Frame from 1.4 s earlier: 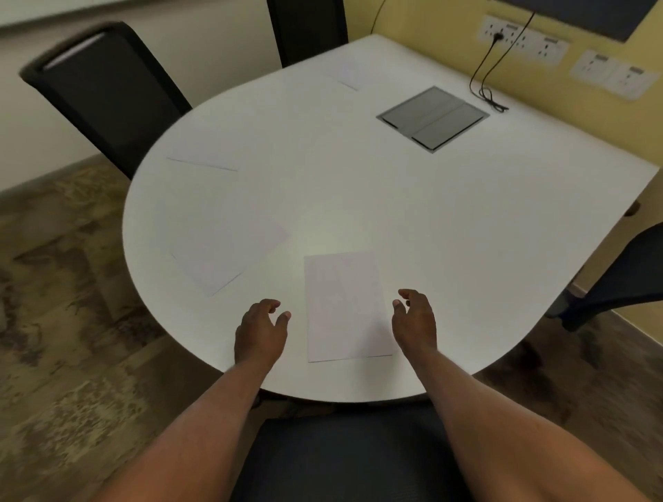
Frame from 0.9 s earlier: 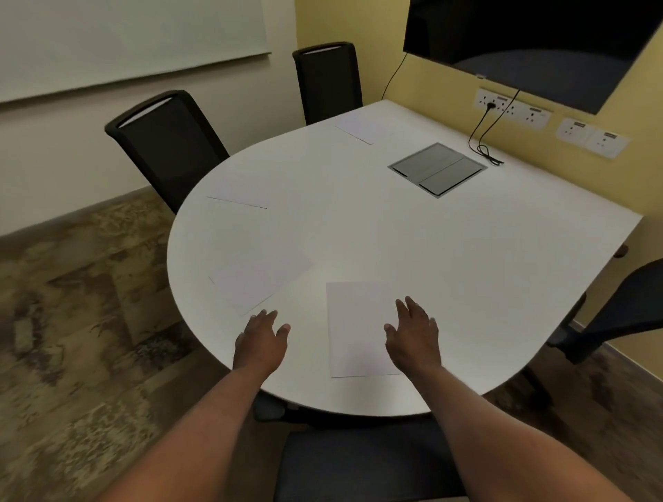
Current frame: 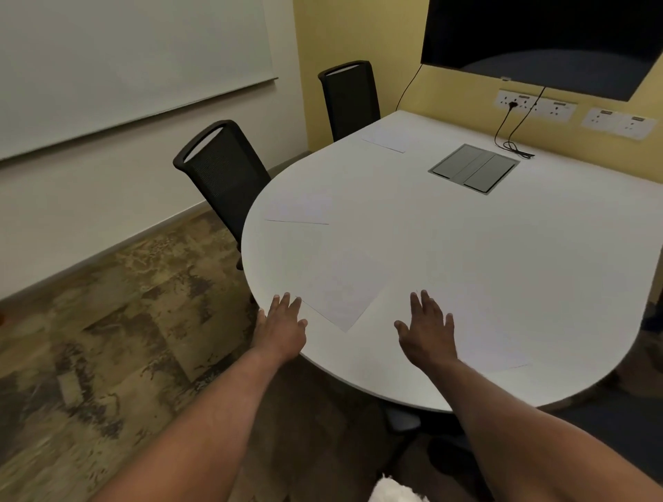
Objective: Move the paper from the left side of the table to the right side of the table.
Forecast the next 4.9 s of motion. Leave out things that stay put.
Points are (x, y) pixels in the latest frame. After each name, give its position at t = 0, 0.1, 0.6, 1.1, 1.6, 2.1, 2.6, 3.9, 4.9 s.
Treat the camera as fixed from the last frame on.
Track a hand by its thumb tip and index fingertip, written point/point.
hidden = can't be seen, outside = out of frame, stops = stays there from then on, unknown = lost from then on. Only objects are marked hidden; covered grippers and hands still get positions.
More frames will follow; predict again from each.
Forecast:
white sheet of paper: (346, 290) (346, 290) (346, 290) (346, 290) (347, 284) (349, 279) (342, 236) (480, 209) outside
left hand: (302, 317)/(296, 293) (301, 313)/(296, 291) (309, 280)/(307, 263) (326, 279)/(319, 267) (331, 277)/(315, 267) (328, 259)/(330, 259) (315, 227)/(319, 226) (433, 196)/(435, 197) outside
right hand: (401, 321)/(418, 294) (391, 316)/(406, 291) (365, 292)/(381, 273) (354, 303)/(369, 289) (346, 316)/(360, 295) (358, 304)/(374, 289) (358, 262)/(380, 259) (533, 217)/(538, 227) outside

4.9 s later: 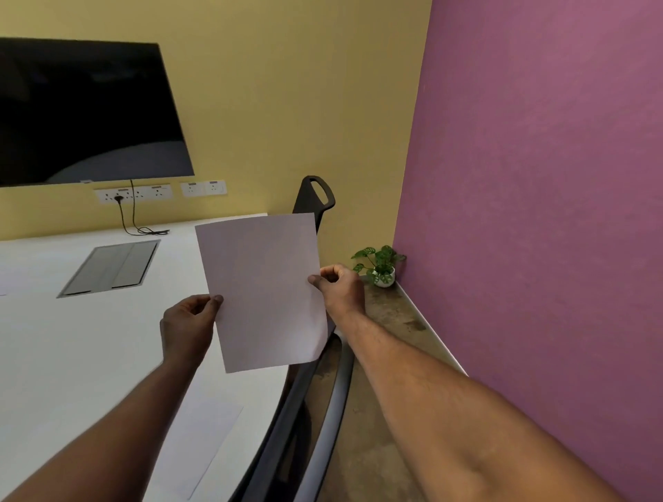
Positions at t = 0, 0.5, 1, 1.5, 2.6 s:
white sheet of paper: (265, 292) (296, 233) (295, 213) (263, 189) (228, 241)
left hand: (219, 296)/(220, 298) (264, 240)/(264, 241) (276, 217)/(276, 222) (259, 201)/(261, 204) (231, 251)/(234, 254)
right hand: (310, 275)/(317, 276) (328, 221)/(334, 221) (317, 195)/(321, 195) (276, 174)/(279, 174) (232, 225)/(228, 225)

